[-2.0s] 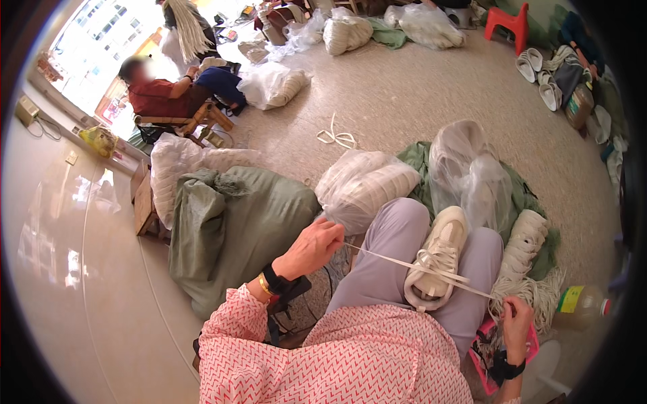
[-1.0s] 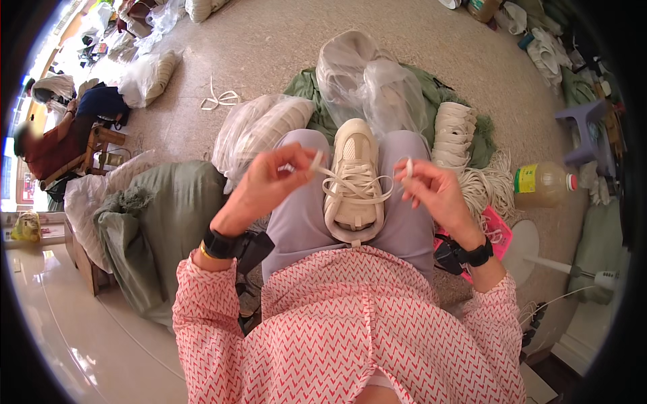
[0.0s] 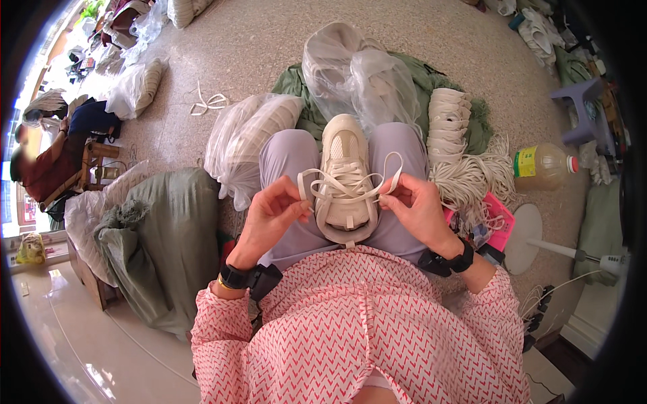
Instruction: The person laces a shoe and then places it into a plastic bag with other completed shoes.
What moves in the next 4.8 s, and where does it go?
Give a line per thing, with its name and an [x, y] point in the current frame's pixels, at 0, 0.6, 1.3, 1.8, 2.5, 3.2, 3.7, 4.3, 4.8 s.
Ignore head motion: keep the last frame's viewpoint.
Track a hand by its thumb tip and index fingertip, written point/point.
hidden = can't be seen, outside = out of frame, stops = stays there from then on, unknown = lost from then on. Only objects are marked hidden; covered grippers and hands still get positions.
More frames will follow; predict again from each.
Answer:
white shoelace: [346, 183] [348, 182] [346, 181] [350, 183] [351, 177] [349, 178] [349, 177] [361, 187] [346, 183]
left hand: [308, 203]/[301, 204] [318, 203]/[312, 201] [323, 204]/[318, 202] [331, 202]/[323, 199] [334, 200]/[326, 196] [337, 207]/[327, 199] [334, 207]/[327, 201] [342, 208]/[333, 205] [327, 207]/[320, 203]
right hand: [382, 196]/[381, 192] [388, 202]/[389, 199] [389, 207]/[395, 205] [385, 212]/[389, 200] [379, 205]/[375, 200] [353, 208]/[352, 203] [353, 207]/[358, 206] [375, 238]/[380, 235] [362, 240]/[367, 236]

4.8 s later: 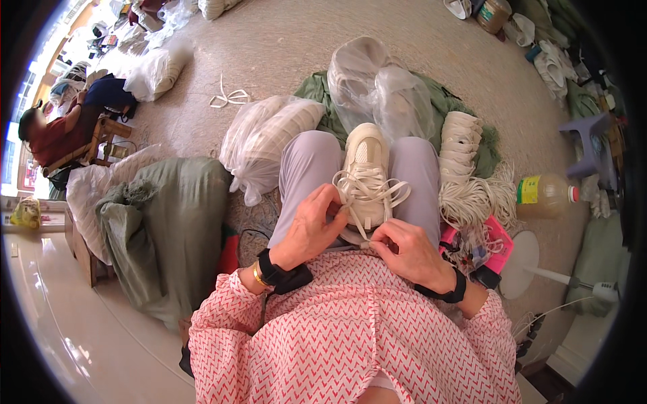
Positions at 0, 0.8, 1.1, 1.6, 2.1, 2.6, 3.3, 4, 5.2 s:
left hand: [345, 209]/[339, 204] [344, 212]/[338, 204] [344, 210]/[338, 203] [339, 203]/[336, 200] [329, 191]/[332, 192] [332, 194]/[332, 193] [342, 202]/[333, 195] stops
right hand: [375, 244]/[381, 240] [364, 267]/[370, 262] [363, 266]/[367, 260] [398, 202]/[399, 196] [404, 194]/[405, 198] [411, 195]/[413, 196] [402, 211]/[404, 195] [402, 212]/[401, 199] [402, 214]/[400, 201]

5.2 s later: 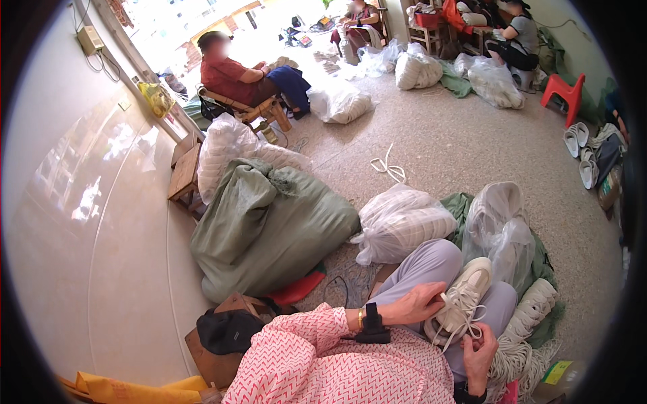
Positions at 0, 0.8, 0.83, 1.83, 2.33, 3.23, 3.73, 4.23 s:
cream sneaker upper: [461, 301] [463, 298] [463, 300] [450, 270] [466, 297] [499, 240] [532, 247] [564, 262]
white shoelace: [460, 308] [457, 304] [457, 305] [441, 254] [462, 293] hidden hidden hidden
small stack of laced cream uppers: hidden hidden hidden [467, 294] [459, 321] [514, 258] [545, 256] [577, 268]
left hand: [441, 303]/[440, 296] [425, 310]/[426, 302] [422, 313]/[423, 305] [423, 303]/[424, 280] [423, 330]/[439, 323] [478, 248]/[480, 232] [509, 251]/[513, 247] [478, 261]/[474, 260]
right hand: [467, 337]/[472, 327] [455, 334]/[470, 325] [456, 334]/[470, 325] [449, 332]/[452, 324] [478, 323]/[481, 318] [476, 298]/[498, 273] [521, 274]/[539, 258] [559, 277]/[566, 271]

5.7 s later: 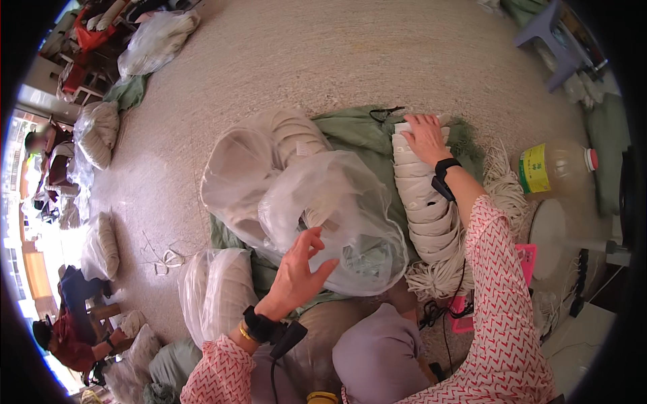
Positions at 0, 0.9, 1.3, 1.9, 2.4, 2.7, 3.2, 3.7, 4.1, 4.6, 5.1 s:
open translucent plastic bag: [303, 202] [303, 202] [303, 202] [303, 202] [303, 202] [303, 202] [303, 202] [306, 206] [301, 190] [298, 184] [291, 202]
bunch of unlaced cream uppers: hidden hidden hidden hidden hidden hidden hidden hidden [291, 194] [288, 196] [266, 205]
left hand: [335, 263]/[322, 249] [305, 245]/[290, 238] [309, 247]/[294, 243] [311, 248]/[295, 245] [313, 248]/[298, 245] [313, 248]/[298, 246] [308, 244]/[293, 241] [317, 242]/[299, 232] [283, 245]/[264, 241] [263, 225]/[228, 215] [219, 221]/[212, 222]
right hand: [406, 133]/[408, 119] [419, 147]/[421, 122] [436, 178]/[435, 148] [448, 222]/[448, 188] [449, 223]/[447, 195] [449, 218]/[446, 193] [434, 210]/[437, 194] [323, 215]/[315, 189] [313, 145]/[296, 110] [275, 197]/[277, 189] [262, 202]/[250, 193]

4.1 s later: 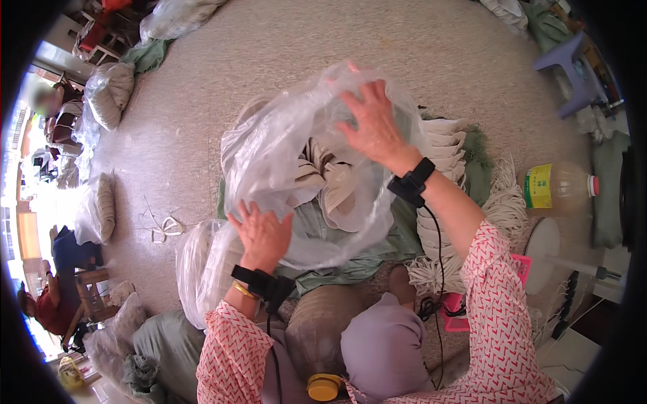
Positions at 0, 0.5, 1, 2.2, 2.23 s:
open translucent plastic bag: [318, 170] [316, 164] [306, 181] [296, 172] [296, 172]
bunch of unlaced cream uppers: [308, 172] [305, 174] [282, 179] stops
left hand: [294, 222]/[274, 216] [277, 199]/[244, 184] [233, 189]/[225, 189] [223, 162]/[208, 183] [224, 162]/[208, 183]
right hand: [341, 125]/[332, 88] [294, 172]/[296, 164] [281, 175]/[269, 165] [289, 192]/[291, 158] [288, 191]/[289, 157]

